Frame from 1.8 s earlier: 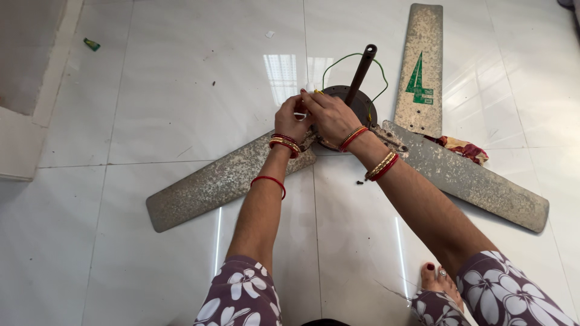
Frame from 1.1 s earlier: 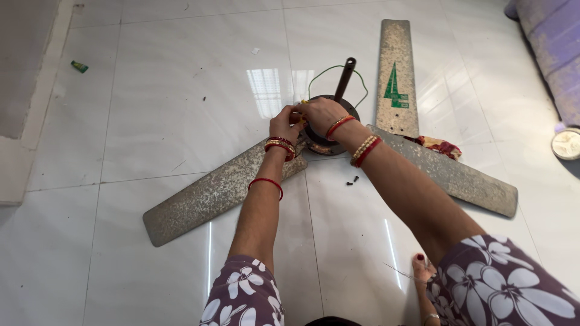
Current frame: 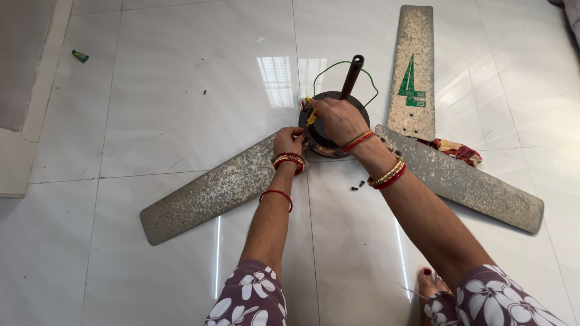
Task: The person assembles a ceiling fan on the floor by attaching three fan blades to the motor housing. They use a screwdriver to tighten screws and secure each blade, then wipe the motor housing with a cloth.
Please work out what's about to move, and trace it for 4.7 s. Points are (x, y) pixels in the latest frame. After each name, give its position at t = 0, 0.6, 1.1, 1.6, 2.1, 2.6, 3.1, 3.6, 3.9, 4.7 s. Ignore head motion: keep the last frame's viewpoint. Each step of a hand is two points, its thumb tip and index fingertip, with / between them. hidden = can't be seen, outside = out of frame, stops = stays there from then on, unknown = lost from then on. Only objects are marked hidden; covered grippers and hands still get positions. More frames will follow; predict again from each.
yellow screwdriver: (312, 118) (312, 120) (311, 120) (310, 119) (307, 121) (305, 127) stops
right hand: (319, 113)/(312, 103) (319, 113)/(314, 103) (314, 112)/(311, 104) (313, 112)/(310, 103) (315, 116)/(305, 103) (306, 121)/(303, 112) (309, 120)/(300, 111) (306, 120)/(296, 110) (303, 121)/(296, 112) (301, 117)/(294, 105)

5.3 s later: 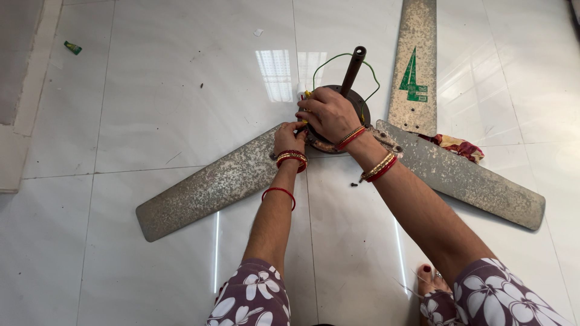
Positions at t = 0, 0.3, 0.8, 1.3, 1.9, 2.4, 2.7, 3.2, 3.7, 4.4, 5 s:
left hand: (304, 132)/(302, 128) (310, 130)/(301, 120) (305, 122)/(294, 100) (306, 121)/(297, 97) stops
right hand: (304, 112)/(301, 103) (305, 112)/(301, 103) (305, 111)/(305, 102) (307, 116)/(306, 107) (304, 116)/(302, 100) (304, 119)/(301, 95) (304, 118)/(303, 95) (307, 116)/(301, 96) (302, 120)/(303, 99) (307, 118)/(300, 91) (301, 119)/(302, 110)

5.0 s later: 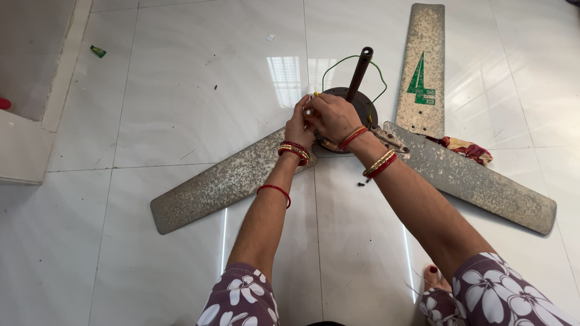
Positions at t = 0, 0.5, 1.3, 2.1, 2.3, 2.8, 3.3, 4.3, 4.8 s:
yellow screwdriver: (308, 113) (312, 115) (318, 123) (322, 126) (324, 124) (329, 128) (321, 128) (326, 136) (334, 139)
left hand: (312, 123)/(307, 95) (309, 128)/(307, 99) (316, 130)/(318, 113) (318, 138)/(314, 133) (318, 136)/(314, 131) (316, 140)/(316, 131) (314, 139)/(311, 134) (324, 147)/(317, 141) (331, 150)/(324, 144)
right hand: (311, 118)/(311, 109) (306, 118)/(320, 109) (319, 112)/(340, 125) (344, 101)/(360, 84) (339, 103)/(352, 90) (345, 101)/(352, 94) (345, 101)/(351, 91) (356, 112)/(362, 101) (373, 138)/(372, 113)

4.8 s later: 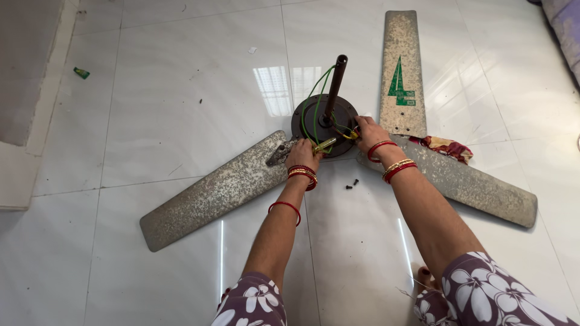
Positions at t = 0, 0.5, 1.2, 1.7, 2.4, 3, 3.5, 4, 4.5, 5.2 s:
ceiling fan motor with downrod and two blades: (324, 123) (331, 127) (337, 134) (329, 130) (338, 137) (340, 138) (344, 141) (337, 137) stops
fan blade with green logo: (402, 77) (402, 77) (402, 77) (402, 77) (402, 77) (402, 77) (402, 77) (408, 78) (420, 81) (421, 83)
yellow screwdriver: (324, 145) (321, 148) (324, 151) (330, 149) (331, 157) (333, 166) (333, 166) (377, 150) (384, 149) (376, 142)
left hand: (321, 156)/(313, 150) (319, 156)/(311, 153) (321, 160)/(311, 153) (326, 164)/(323, 160) (324, 172)/(326, 168) (325, 178)/(326, 174) (325, 178)/(325, 173) (369, 163)/(367, 157) (369, 161)/(368, 156) (358, 144)/(359, 144)
right hand: (362, 141)/(358, 117) (383, 154)/(378, 143) (365, 183)/(360, 172) (370, 182)/(364, 159) (366, 180)/(358, 171) (361, 187)/(356, 173) (361, 188)/(356, 178) (398, 138)/(415, 122) (390, 135)/(412, 126) (400, 126)/(401, 126)

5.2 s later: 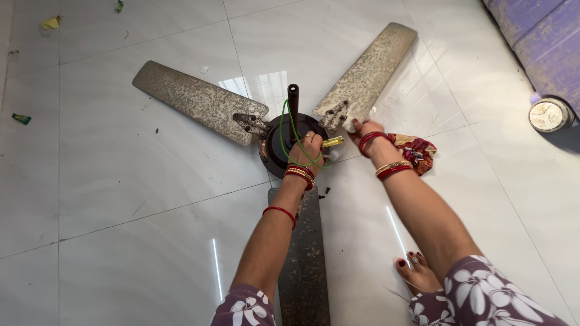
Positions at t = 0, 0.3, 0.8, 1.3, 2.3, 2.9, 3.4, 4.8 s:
fan blade with green logo: (367, 78) (368, 82) (368, 84) (368, 84) (368, 84) (377, 85) (400, 98) (401, 98)
yellow screwdriver: (332, 142) (331, 147) (326, 150) (316, 145) (302, 132) (333, 140) (345, 143) hidden
left hand: (315, 147)/(317, 147) (315, 149)/(318, 148) (315, 152)/(320, 148) (315, 157)/(315, 155) (317, 140)/(317, 136) (325, 156)/(327, 145) (331, 159)/(331, 150) (332, 150)/(329, 146)
right hand: (355, 121)/(356, 121) (344, 128)/(344, 131) (331, 203)/(322, 183) (324, 197)/(321, 194) (327, 145)/(326, 141) (352, 126)/(352, 129) (357, 133)/(355, 139) (329, 115)/(326, 109)

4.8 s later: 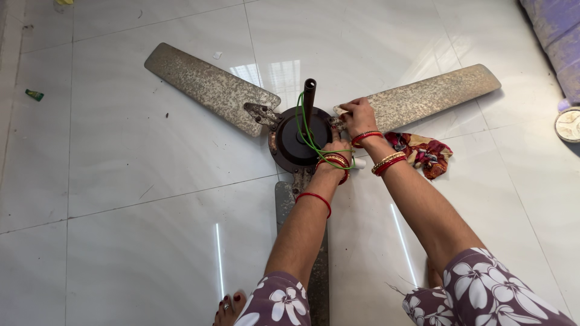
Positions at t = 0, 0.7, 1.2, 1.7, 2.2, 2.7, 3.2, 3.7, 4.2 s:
yellow screwdriver: hidden hidden hidden hidden hidden (347, 139) (335, 106) (327, 99) (333, 122)
left hand: (343, 146)/(340, 142) (341, 154)/(338, 143) (344, 154)/(339, 144) (342, 155)/(340, 146) (343, 156)/(342, 148) (338, 151)/(338, 140) (337, 121)/(331, 113) (335, 111)/(334, 110) (329, 135)/(331, 134)
right hand: (343, 111)/(341, 104) (344, 118)/(337, 114) (336, 119)/(331, 115) (331, 121)/(329, 118) (325, 120)/(336, 117) (339, 115)/(344, 115) (342, 116)/(335, 106) (348, 115)/(342, 106) (384, 125)/(384, 124)

